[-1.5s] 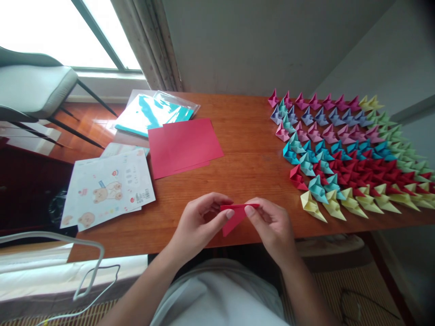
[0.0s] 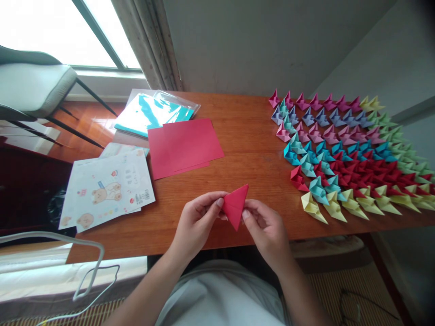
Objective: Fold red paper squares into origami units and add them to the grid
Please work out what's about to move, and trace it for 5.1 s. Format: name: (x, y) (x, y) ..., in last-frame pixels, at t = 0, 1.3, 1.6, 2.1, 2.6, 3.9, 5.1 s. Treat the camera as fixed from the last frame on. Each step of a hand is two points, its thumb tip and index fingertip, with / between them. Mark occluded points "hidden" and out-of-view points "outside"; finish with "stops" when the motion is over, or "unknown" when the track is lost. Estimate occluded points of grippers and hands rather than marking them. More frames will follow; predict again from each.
folded red origami paper: (235, 206) (238, 209) (238, 211) (237, 221) (249, 230) (244, 226) (243, 227)
left hand: (227, 201)/(230, 196) (226, 214)/(238, 197) (231, 208)/(236, 197) (237, 208)/(238, 201) (245, 213)/(246, 209) (236, 210)/(240, 204) (236, 215)/(243, 210)
right hand: (243, 212)/(235, 209) (249, 212)/(239, 200) (249, 214)/(237, 203) (251, 219)/(237, 209) (246, 215)/(242, 201) (304, 213)/(300, 241) (295, 210)/(291, 222)

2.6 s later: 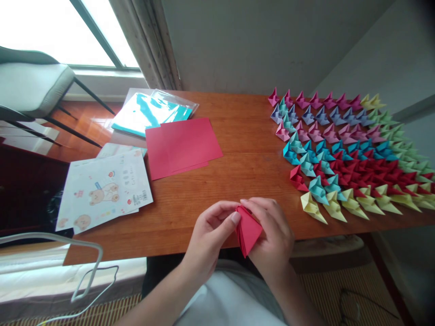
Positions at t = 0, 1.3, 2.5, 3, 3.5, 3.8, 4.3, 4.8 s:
folded red origami paper: (247, 231) (242, 227) (241, 228) (238, 217) (239, 217) (238, 220) (239, 225) (240, 225)
left hand: (243, 214)/(244, 210) (234, 211)/(239, 204) (234, 217)/(241, 211) (234, 206)/(236, 201) (234, 206)/(236, 202) (231, 205)/(232, 208) (236, 212)/(232, 215) (236, 207)/(232, 209)
right hand: (245, 216)/(240, 202) (304, 214)/(299, 243) (294, 211)/(290, 223) (248, 219)/(245, 210) (250, 216)/(245, 218) (250, 218)/(246, 221) (250, 221)/(245, 226) (251, 218)/(246, 225)

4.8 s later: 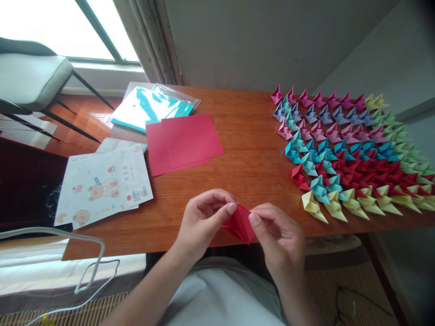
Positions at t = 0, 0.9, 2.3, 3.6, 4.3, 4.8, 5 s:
folded red origami paper: (241, 224) (240, 214) (244, 207) (243, 203) (242, 205) (238, 194) (236, 196)
left hand: (238, 205)/(234, 207) (243, 209)/(236, 209) (239, 214)/(239, 216) (246, 210)/(239, 225) (234, 207)/(232, 216) (232, 217)/(242, 208) (232, 217)/(241, 207)
right hand: (253, 216)/(248, 223) (247, 208)/(244, 207) (257, 209)/(252, 196) (255, 195)/(246, 204) (244, 194)/(242, 203) (234, 192)/(236, 191) (240, 190)/(239, 185)

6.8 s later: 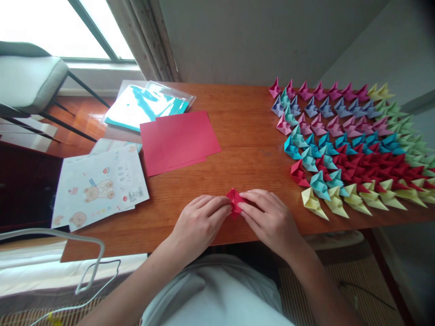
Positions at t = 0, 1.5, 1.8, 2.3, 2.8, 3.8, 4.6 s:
left hand: (228, 214)/(234, 210) (217, 204)/(218, 205) (220, 205)/(221, 204) (227, 203)/(228, 204) (228, 202)/(228, 204) (226, 196)/(225, 202) (229, 199)/(233, 196)
right hand: (244, 212)/(236, 205) (239, 203)/(234, 206) (238, 201)/(234, 204) (238, 200)/(235, 204) (247, 203)/(244, 206) (237, 193)/(242, 201) (237, 191)/(241, 199)

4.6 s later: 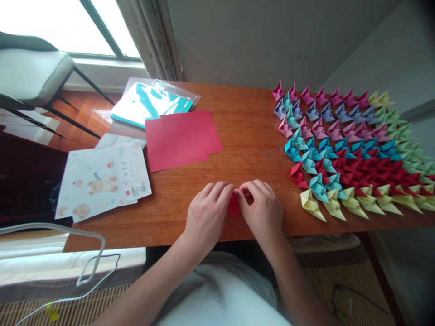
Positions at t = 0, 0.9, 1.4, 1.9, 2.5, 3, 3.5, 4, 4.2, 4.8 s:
folded red origami paper: (234, 203) (235, 203) (237, 202) (235, 202) (234, 201) (232, 200) (234, 205) (237, 207) (239, 206) (244, 205)
left hand: (230, 197)/(233, 194) (229, 198)/(234, 191) (230, 199)/(234, 194) (229, 199)/(234, 192) (224, 199)/(230, 188) (226, 198)/(231, 192) (228, 201)/(232, 201) (232, 210)/(234, 208) (236, 210)/(236, 208) (234, 209)/(233, 201)
right hand: (238, 190)/(241, 198) (252, 214)/(242, 197) (249, 214)/(238, 200) (247, 212)/(239, 199) (245, 204)/(241, 196) (237, 198)/(239, 199) (237, 202)/(233, 198) (238, 206)/(233, 200) (240, 206)/(235, 200) (246, 205)/(242, 196)

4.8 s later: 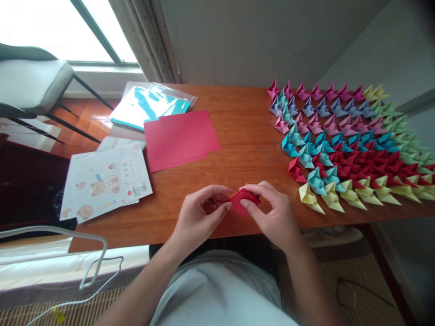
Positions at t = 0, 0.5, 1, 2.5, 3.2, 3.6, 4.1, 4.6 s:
folded red origami paper: (243, 200) (240, 200) (237, 192) (235, 195) (232, 197) (231, 199) (231, 195) (231, 193)
left hand: (233, 204)/(232, 196) (235, 206)/(236, 202) (234, 199)/(230, 196) (230, 200)/(225, 196) (222, 203)/(231, 199) (225, 206)/(231, 203) (226, 205)/(230, 203) (226, 198)/(231, 192)
right hand: (245, 200)/(240, 192) (242, 202)/(235, 195) (242, 199)/(242, 178) (239, 201)/(236, 200) (245, 202)/(234, 199) (243, 206)/(231, 202) (241, 206)/(231, 203) (240, 195)/(235, 200)

